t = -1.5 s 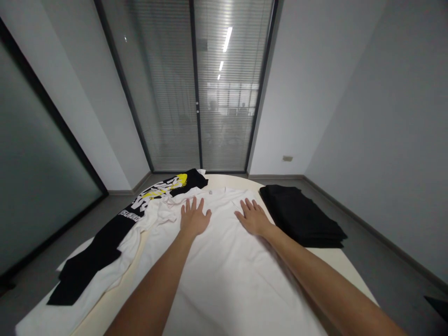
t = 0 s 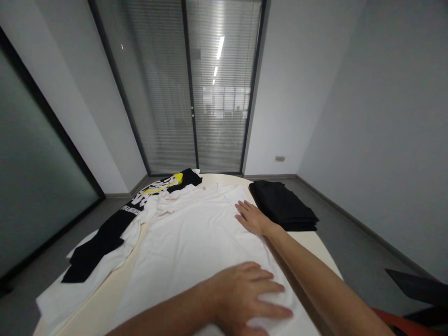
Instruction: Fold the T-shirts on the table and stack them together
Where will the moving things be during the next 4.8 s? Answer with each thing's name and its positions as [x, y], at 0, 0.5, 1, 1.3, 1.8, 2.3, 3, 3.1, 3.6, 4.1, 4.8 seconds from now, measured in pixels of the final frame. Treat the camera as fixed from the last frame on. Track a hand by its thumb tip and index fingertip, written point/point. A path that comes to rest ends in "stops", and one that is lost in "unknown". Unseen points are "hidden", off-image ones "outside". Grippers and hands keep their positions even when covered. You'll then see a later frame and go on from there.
plain white T-shirt: [204, 243] [205, 244] [204, 245] [202, 244] [200, 243] [196, 243] [193, 244] stops
left hand: outside/[288, 315] outside outside [241, 257]/[243, 240] [236, 247]/[235, 227] [224, 233]/[226, 222] [219, 234]/[218, 214] [219, 233]/[219, 213] [221, 233]/[229, 217] [227, 231]/[227, 223] [232, 254]/[237, 240]
right hand: [237, 216]/[236, 206] [235, 214]/[236, 205] [235, 217]/[234, 206] [234, 216]/[234, 207] [245, 204]/[250, 204] [235, 205]/[233, 196] [230, 222]/[232, 223] [228, 229]/[231, 228] [241, 276]/[235, 263] outside [240, 221]/[238, 221]

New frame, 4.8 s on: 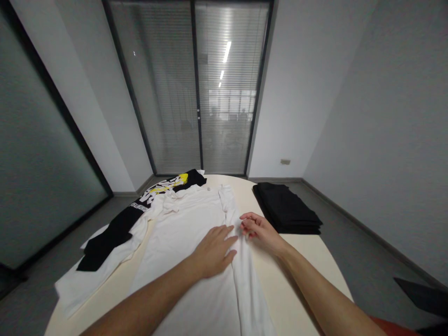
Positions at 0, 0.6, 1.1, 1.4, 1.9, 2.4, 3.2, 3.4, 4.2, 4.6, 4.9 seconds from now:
plain white T-shirt: [199, 243] [197, 232] [198, 229] [197, 229] [197, 229] [198, 230] [209, 229] [208, 230] [212, 232] [217, 224] [216, 224]
left hand: [234, 252]/[240, 239] [227, 250]/[237, 254] [231, 244]/[233, 248] [224, 253]/[230, 249] [225, 254]/[230, 252] [229, 256]/[232, 231] [242, 255]/[246, 231] [243, 253]/[241, 227] [247, 282]/[251, 247] [246, 258]/[250, 232] [247, 282]/[260, 262]
right hand: [243, 220]/[241, 220] [224, 192]/[226, 192] [224, 186]/[227, 187] [217, 187]/[219, 186] [218, 186]/[218, 187] [222, 188]/[224, 184] [236, 188]/[237, 182] [230, 192]/[234, 189] [230, 202]/[233, 196] [233, 194]/[238, 190] [233, 193]/[235, 190]

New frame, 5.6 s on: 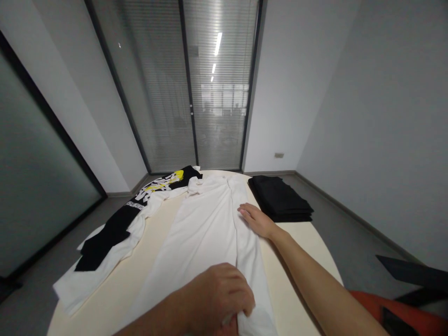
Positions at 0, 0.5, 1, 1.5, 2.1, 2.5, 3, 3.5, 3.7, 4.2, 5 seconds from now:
plain white T-shirt: [214, 226] [214, 226] [214, 226] [214, 226] [214, 227] [214, 228] [213, 227] [214, 228] [214, 227] [218, 231] [221, 238]
left hand: [243, 324]/[247, 319] [270, 325]/[262, 320] outside [266, 332]/[274, 318] outside [244, 330]/[246, 329] [235, 329]/[243, 329] outside/[235, 335] outside/[253, 298] outside/[270, 289] [215, 230]/[218, 223]
right hand: [241, 212]/[237, 213] [241, 213]/[237, 214] [238, 215]/[236, 212] [237, 212]/[237, 218] [236, 216]/[230, 212] [235, 218]/[229, 217] [235, 214]/[230, 215] [234, 217]/[229, 216] [232, 219]/[226, 213] [238, 213]/[234, 206] [237, 204]/[239, 203]

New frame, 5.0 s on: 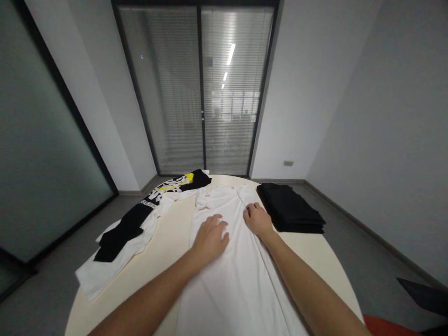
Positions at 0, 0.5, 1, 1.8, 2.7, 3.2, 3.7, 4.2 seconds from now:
plain white T-shirt: [230, 243] [221, 239] [217, 233] [216, 232] [219, 235] stops
left hand: [225, 233]/[228, 227] [193, 211]/[191, 204] [187, 208]/[187, 200] [192, 205]/[192, 204] [194, 211]/[195, 203] [189, 211]/[192, 208] stops
right hand: [246, 210]/[248, 209] [230, 201]/[232, 202] [204, 191]/[200, 185] [195, 194]/[198, 195] [209, 192]/[211, 192] [205, 195]/[207, 195] [201, 210]/[201, 206] [201, 213]/[202, 209]

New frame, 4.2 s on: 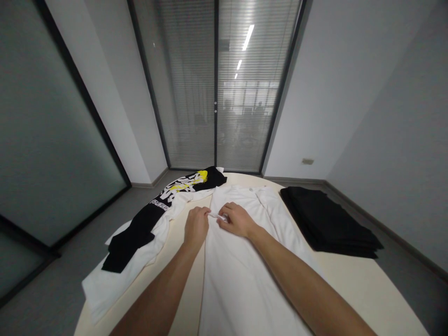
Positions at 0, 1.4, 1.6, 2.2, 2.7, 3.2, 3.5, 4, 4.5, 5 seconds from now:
plain white T-shirt: [241, 249] [241, 250] [241, 250] [241, 250] [250, 252] [252, 252] [254, 253] [256, 252] [254, 242] [254, 240]
left hand: [205, 214]/[210, 212] [220, 219]/[219, 213] [218, 221]/[221, 217] [218, 225]/[222, 219] [235, 243]/[252, 237] [247, 249]/[250, 233] [249, 250]/[252, 234] [247, 251]/[250, 231] [235, 237]/[236, 220] [220, 247]/[219, 236]
right hand: [219, 222]/[220, 217] [229, 206]/[226, 204] [225, 201]/[224, 202] [221, 199]/[221, 199] [237, 201]/[240, 190] [245, 203]/[241, 192] [247, 205]/[243, 196] [245, 211]/[245, 203] [242, 202]/[244, 194] [246, 202]/[245, 196]

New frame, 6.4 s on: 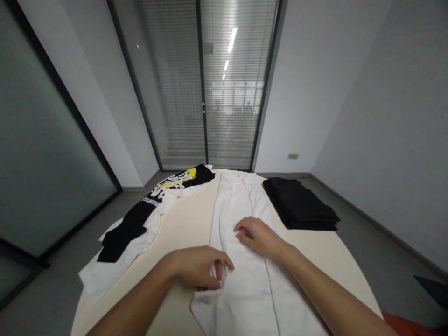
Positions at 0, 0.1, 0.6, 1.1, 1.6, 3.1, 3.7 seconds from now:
left hand: [216, 292]/[234, 275] [217, 294]/[230, 281] [231, 283]/[240, 265] [223, 332]/[225, 323] [235, 299]/[247, 287] [251, 302]/[254, 289] [245, 293]/[249, 286]
right hand: [239, 234]/[236, 233] [239, 235]/[235, 233] [242, 235]/[237, 233] [242, 244]/[236, 241] [241, 243]/[235, 238] [243, 224]/[238, 219] [233, 195]/[236, 198]

